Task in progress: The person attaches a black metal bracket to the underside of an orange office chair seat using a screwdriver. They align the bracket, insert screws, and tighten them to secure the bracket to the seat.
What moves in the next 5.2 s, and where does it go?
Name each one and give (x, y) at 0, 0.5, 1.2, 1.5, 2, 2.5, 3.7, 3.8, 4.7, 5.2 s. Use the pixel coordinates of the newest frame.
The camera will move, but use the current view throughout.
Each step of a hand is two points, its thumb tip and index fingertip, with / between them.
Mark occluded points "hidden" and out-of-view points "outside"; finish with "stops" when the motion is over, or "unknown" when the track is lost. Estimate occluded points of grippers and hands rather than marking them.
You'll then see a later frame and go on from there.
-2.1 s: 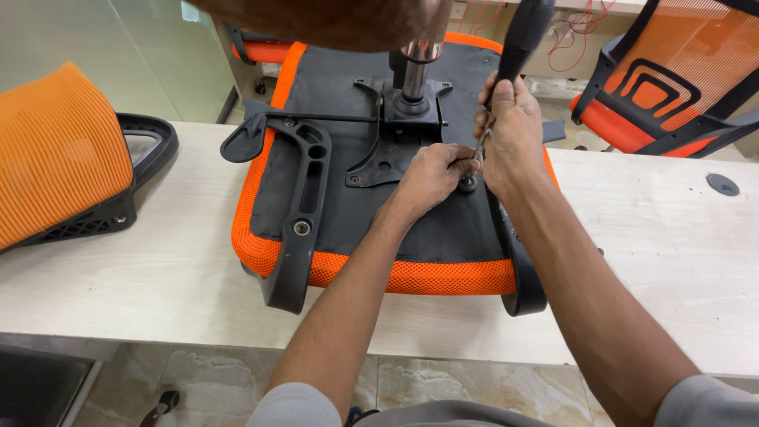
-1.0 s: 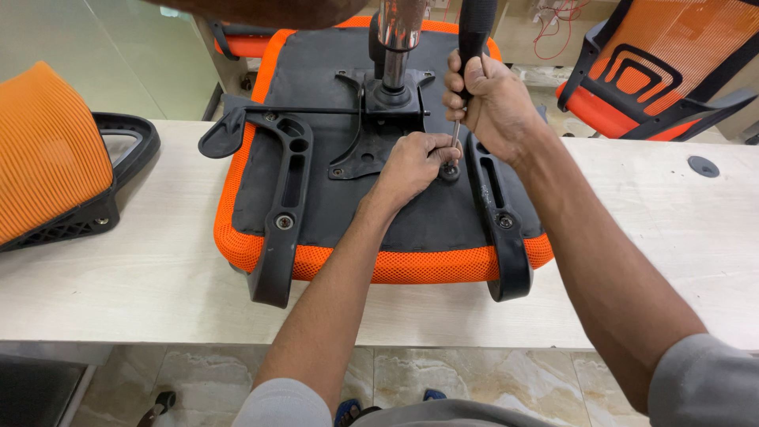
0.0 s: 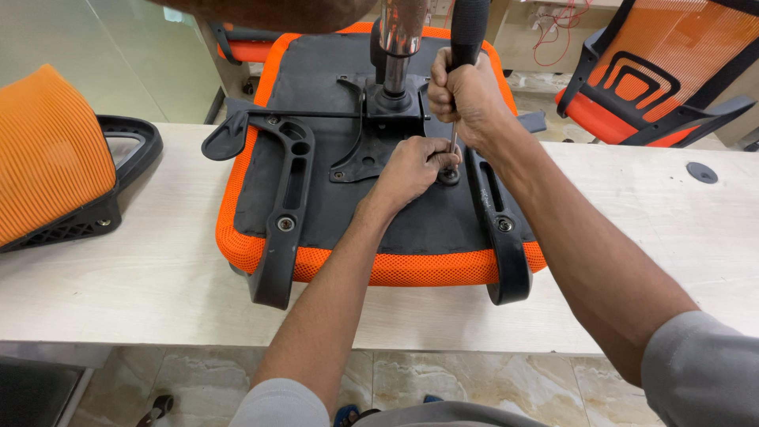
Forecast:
black-handled screwdriver: (461, 78) (466, 73) (469, 78) (472, 78) (457, 79) (496, 82) (568, 246) (556, 270) (536, 266) (536, 266)
left hand: (458, 158)/(456, 159) (457, 155)/(457, 155) (456, 156)/(458, 158) (458, 157)/(459, 157) (457, 157)/(456, 156) (459, 160)/(462, 154) (570, 184)/(567, 188) (620, 232)/(611, 230) (534, 319)/(532, 299) (562, 319)/(557, 292)
right hand: (446, 92)/(446, 78) (454, 42)/(457, 85) (448, 40)/(458, 80) (449, 40)/(469, 77) (432, 46)/(438, 74) (480, 31)/(489, 71) (566, 229)/(572, 237) (561, 227)/(558, 231) (565, 265)/(564, 258) (570, 261)/(578, 265)

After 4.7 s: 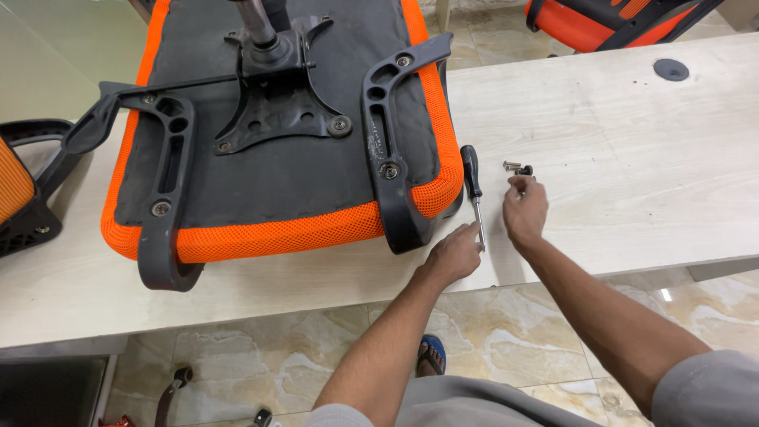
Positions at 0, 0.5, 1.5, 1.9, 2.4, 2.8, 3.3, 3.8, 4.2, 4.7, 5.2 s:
metal screw with small washer: (518, 173) (524, 176) (301, 57) (230, 116) (218, 125) stops
left hand: (479, 248)/(478, 228) (498, 244)/(495, 217) (288, 72)/(295, 56) (183, 121)/(186, 115) (223, 141)/(218, 119) (223, 142)/(221, 128) (221, 141)/(220, 129) (216, 137)/(218, 127) (213, 134)/(217, 127) stops
right hand: (511, 189)/(512, 181) (518, 183)/(528, 186) (303, 43)/(295, 32) (227, 111)/(222, 109) (217, 126)/(215, 116) (221, 126)/(220, 115) (229, 134)/(224, 120) (222, 133)/(245, 129) (227, 127)/(233, 120) (228, 134)/(235, 126) (216, 133)/(238, 119)

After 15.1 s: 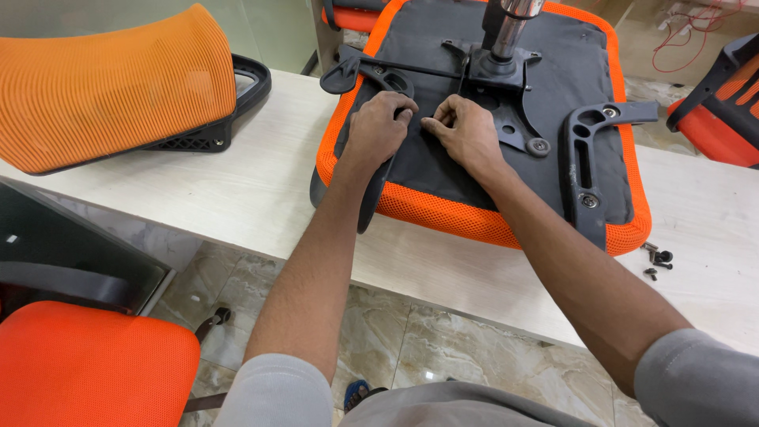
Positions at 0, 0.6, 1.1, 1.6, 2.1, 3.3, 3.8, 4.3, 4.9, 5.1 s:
black-handled screwdriver: hidden hidden hidden hidden hidden hidden (621, 273) (664, 226) (711, 176) (700, 103)
left hand: (409, 112)/(413, 110) (410, 113)/(413, 109) (410, 112)/(414, 110) (410, 113)/(413, 109) (410, 112)/(414, 110) (408, 111)/(411, 111) (621, 130)/(630, 124) (720, 246)/(721, 246) (677, 158)/(685, 148) (560, 97)/(568, 86)
right hand: (427, 124)/(439, 122) (431, 126)/(438, 122) (430, 125)/(435, 118) (429, 123)/(439, 120) (430, 125)/(441, 124) (454, 105)/(446, 111) (661, 113)/(638, 143) (581, 264)/(592, 263) (681, 188)/(680, 188) (679, 103)/(671, 107)

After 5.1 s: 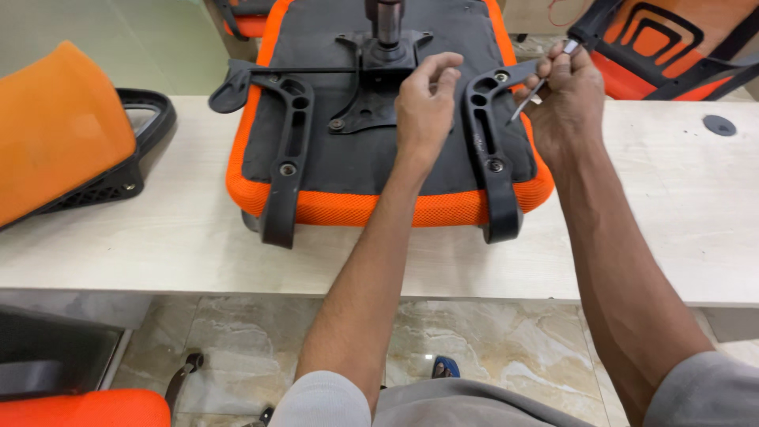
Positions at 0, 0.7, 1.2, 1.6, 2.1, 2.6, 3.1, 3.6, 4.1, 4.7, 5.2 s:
black-handled screwdriver: (569, 49) (353, 36) (341, 37) (339, 41) (336, 45) (336, 46) (331, 52) (325, 43) (329, 34) (326, 43) (321, 49)
left hand: (452, 68)/(458, 55) (314, 105)/(318, 103) (326, 112)/(337, 90) (322, 112)/(332, 92) (333, 116)/(335, 95) (348, 116)/(338, 102) (345, 117)/(337, 96) (345, 118)/(339, 103) (351, 110)/(341, 113) stops
right hand: (560, 51)/(553, 56) (356, 43)/(350, 49) (338, 51)/(337, 56) (337, 55)/(336, 60) (335, 63)/(332, 63) (332, 65)/(332, 65) (331, 69)/(328, 69) (330, 25)/(310, 15) (306, 36)/(334, 27) (316, 38)/(320, 30) (316, 47)/(308, 46)

